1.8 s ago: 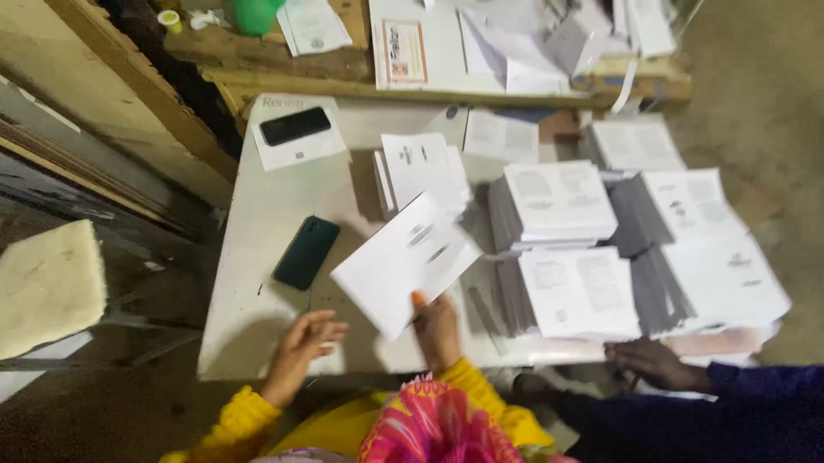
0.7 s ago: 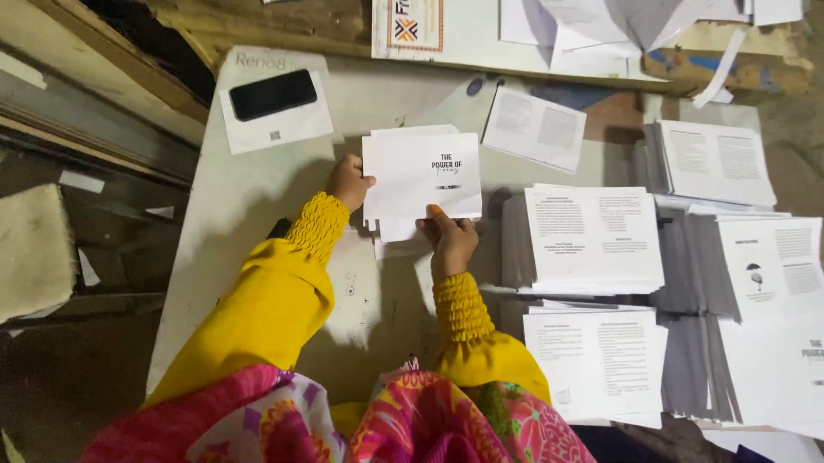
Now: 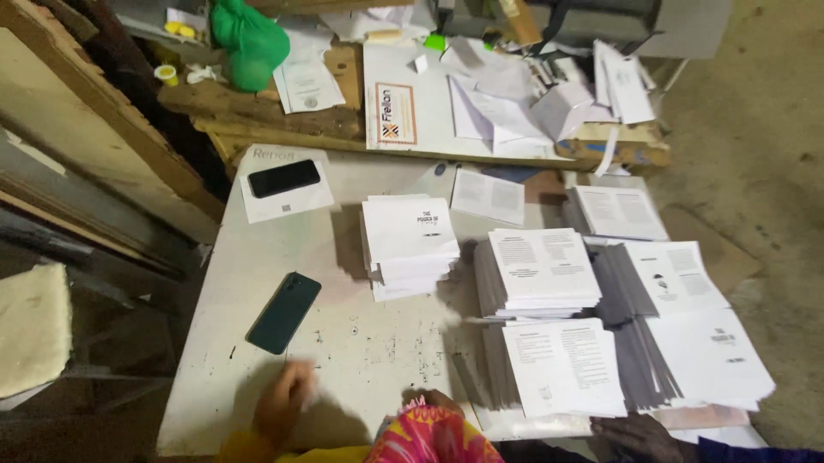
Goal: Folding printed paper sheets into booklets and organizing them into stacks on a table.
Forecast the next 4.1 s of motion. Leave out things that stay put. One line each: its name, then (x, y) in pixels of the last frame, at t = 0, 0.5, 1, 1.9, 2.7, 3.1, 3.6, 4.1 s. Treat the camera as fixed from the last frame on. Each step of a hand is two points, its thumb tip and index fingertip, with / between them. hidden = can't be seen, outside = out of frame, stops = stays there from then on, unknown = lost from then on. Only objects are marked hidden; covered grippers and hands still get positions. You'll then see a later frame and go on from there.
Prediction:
printed sheets with title page: (708, 354) (708, 354) (708, 354) (708, 354) (708, 354) (708, 354) (715, 355) (718, 335)
left hand: (308, 373)/(315, 377) (299, 411)/(308, 403) (298, 416)/(306, 404) (356, 395)/(359, 390) (502, 339)/(503, 333) (644, 341)/(653, 325) (745, 379)/(727, 353) (745, 358)/(741, 345)
right hand: (416, 374)/(414, 369) (414, 407)/(408, 408) (423, 402)/(418, 403) (779, 329)/(762, 317) outside (791, 366)/(784, 345) (773, 369)/(768, 357) outside

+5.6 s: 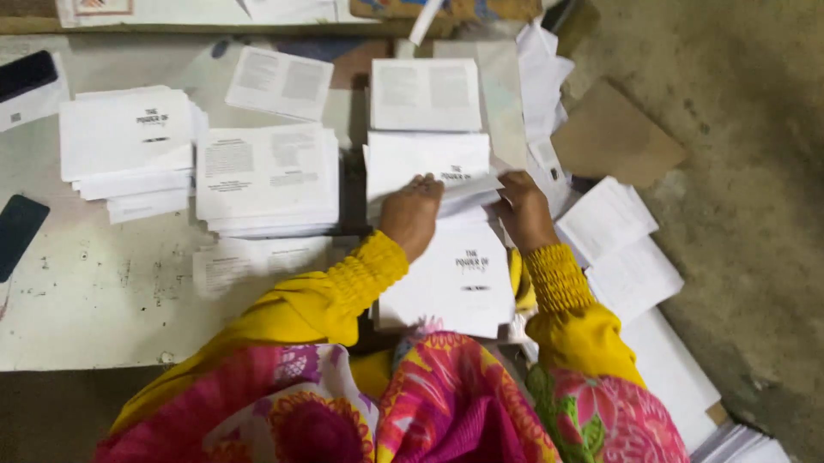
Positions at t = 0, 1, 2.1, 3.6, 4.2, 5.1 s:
printed sheets with title page: (431, 180) (431, 180) (344, 90) (457, 25) (366, 148) (279, 257)
left hand: (428, 198)/(438, 186) (465, 225)/(446, 188) (331, 99)/(335, 90) (387, 16)/(384, 22) (365, 189)/(364, 166) (262, 295)/(266, 283)
right hand: (491, 198)/(491, 186) (489, 182)/(490, 175) (420, 84)/(413, 90) (522, 51)/(512, 44) (394, 160)/(410, 163) (323, 301)/(327, 282)

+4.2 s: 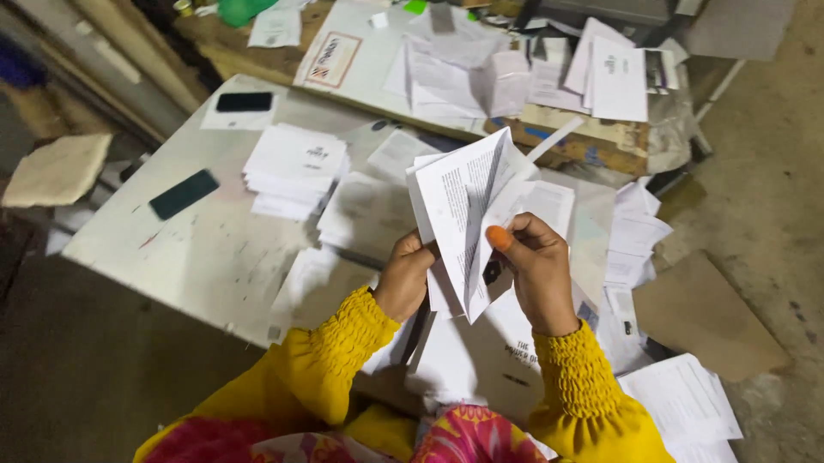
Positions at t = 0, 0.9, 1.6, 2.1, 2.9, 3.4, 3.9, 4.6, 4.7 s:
printed sheets with title page: (466, 219) (340, 282) (308, 268) (287, 271) (340, 143) (372, 198) (330, 163) (181, 210) (192, 195)
left hand: (458, 242)/(464, 226) (331, 305)/(338, 298) (282, 291)/(293, 275) (267, 288)/(283, 279) (319, 166)/(327, 151) (380, 238)/(374, 211) (284, 180)/(294, 169) (177, 245)/(187, 233) (169, 282)/(174, 232)
right hand: (489, 229)/(499, 236) (374, 333)/(384, 318) (399, 299)/(388, 289) (290, 277)/(307, 277) (397, 230)/(393, 218) (408, 221)/(411, 215) (366, 214)/(364, 204) (220, 237)/(242, 217) (167, 269)/(215, 234)

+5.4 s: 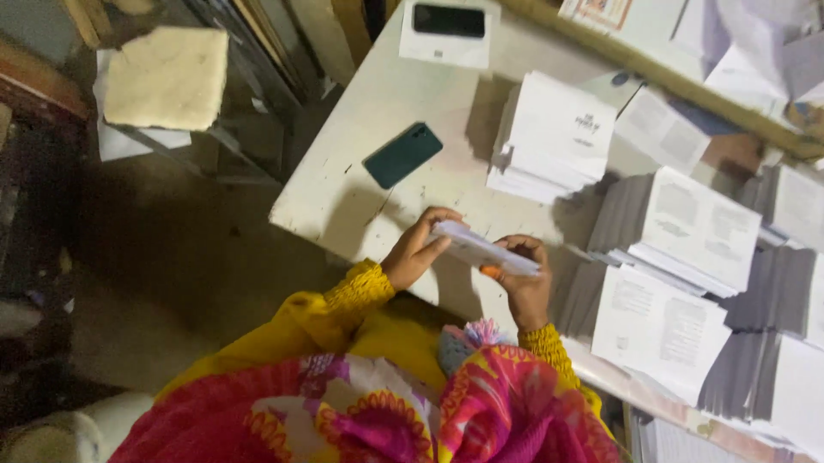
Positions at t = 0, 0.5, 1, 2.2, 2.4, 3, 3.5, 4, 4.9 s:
printed sheets with title page: (487, 248) (484, 234) (489, 220) (519, 232) (518, 233) (528, 240) (524, 244) (522, 243) (490, 231)
left hand: (449, 238)/(457, 219) (451, 227)/(451, 213) (448, 234)/(430, 217) (473, 238)/(479, 232) (473, 241)/(479, 234) (490, 261)/(494, 250) (492, 271)/(494, 252) (484, 264)/(487, 249) (447, 243)/(449, 235)
right hand: (480, 269)/(510, 242) (470, 248)/(500, 246) (473, 245)/(496, 229) (515, 250)/(520, 230) (514, 256)/(513, 231) (528, 256)/(507, 244) (511, 262)/(497, 254) (511, 265)/(497, 247) (482, 245)/(489, 221)

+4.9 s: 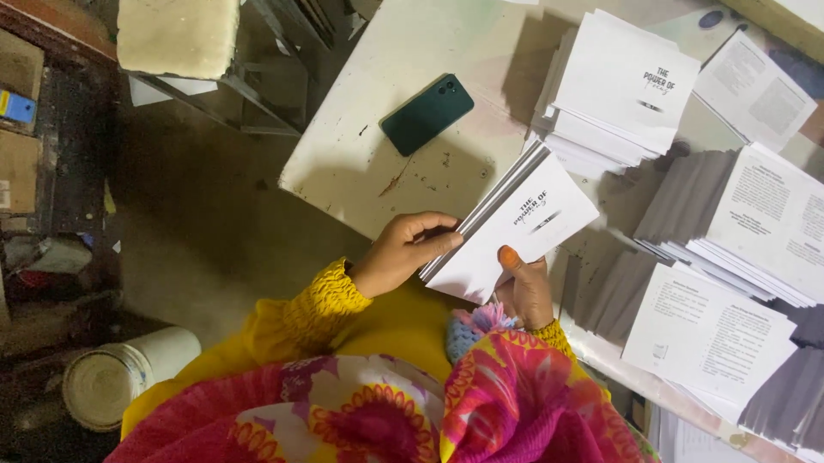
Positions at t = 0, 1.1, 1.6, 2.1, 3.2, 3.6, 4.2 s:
printed sheets with title page: (512, 224) (472, 223) (513, 230) (526, 250) (493, 220) (523, 237) (519, 230)
left hand: (457, 237)/(463, 225) (362, 200)/(356, 182) (475, 283)/(480, 261) (467, 269)/(463, 266) (456, 239)/(439, 234) (475, 251)/(487, 239) (459, 251)/(481, 239)
right hand: (501, 240)/(513, 208) (477, 251)/(497, 243) (514, 250)/(533, 250) (555, 268)/(570, 260) (445, 283)/(442, 255) (524, 289)/(533, 289) (521, 264)/(542, 260)

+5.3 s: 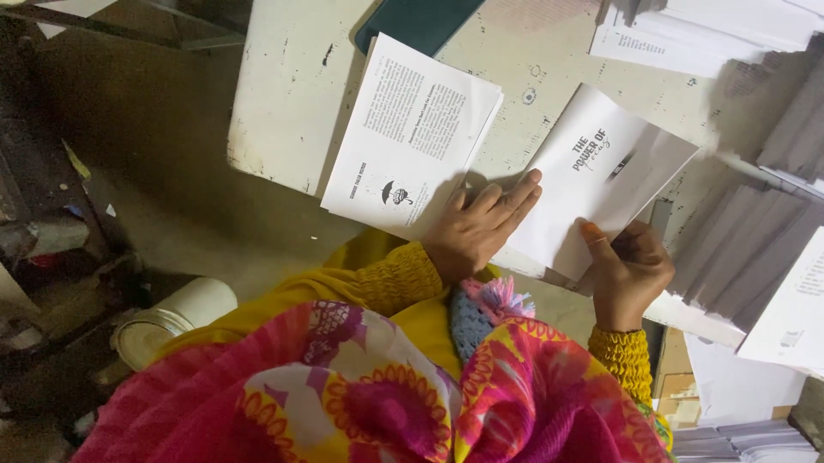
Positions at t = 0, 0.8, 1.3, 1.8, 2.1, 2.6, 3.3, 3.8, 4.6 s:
printed sheets with title page: (592, 180) (595, 179) (599, 183) (602, 185) (601, 184) (598, 185) (602, 187) (588, 191) (580, 195)
left hand: (511, 215)/(540, 190) (513, 210)/(537, 189) (511, 218)/(534, 191) (511, 224)/(536, 192) (513, 223)/(536, 191) (516, 230)/(536, 192) (519, 233)/(509, 236) (498, 236)/(495, 236) (517, 199)/(572, 111)
right hand: (592, 227)/(612, 225) (585, 223)/(605, 240) (567, 239)/(615, 210) (578, 238)/(626, 213) (581, 240)/(627, 213) (582, 240)/(675, 205) (558, 220)/(537, 172) (587, 151)/(569, 100) (517, 238)/(517, 191)

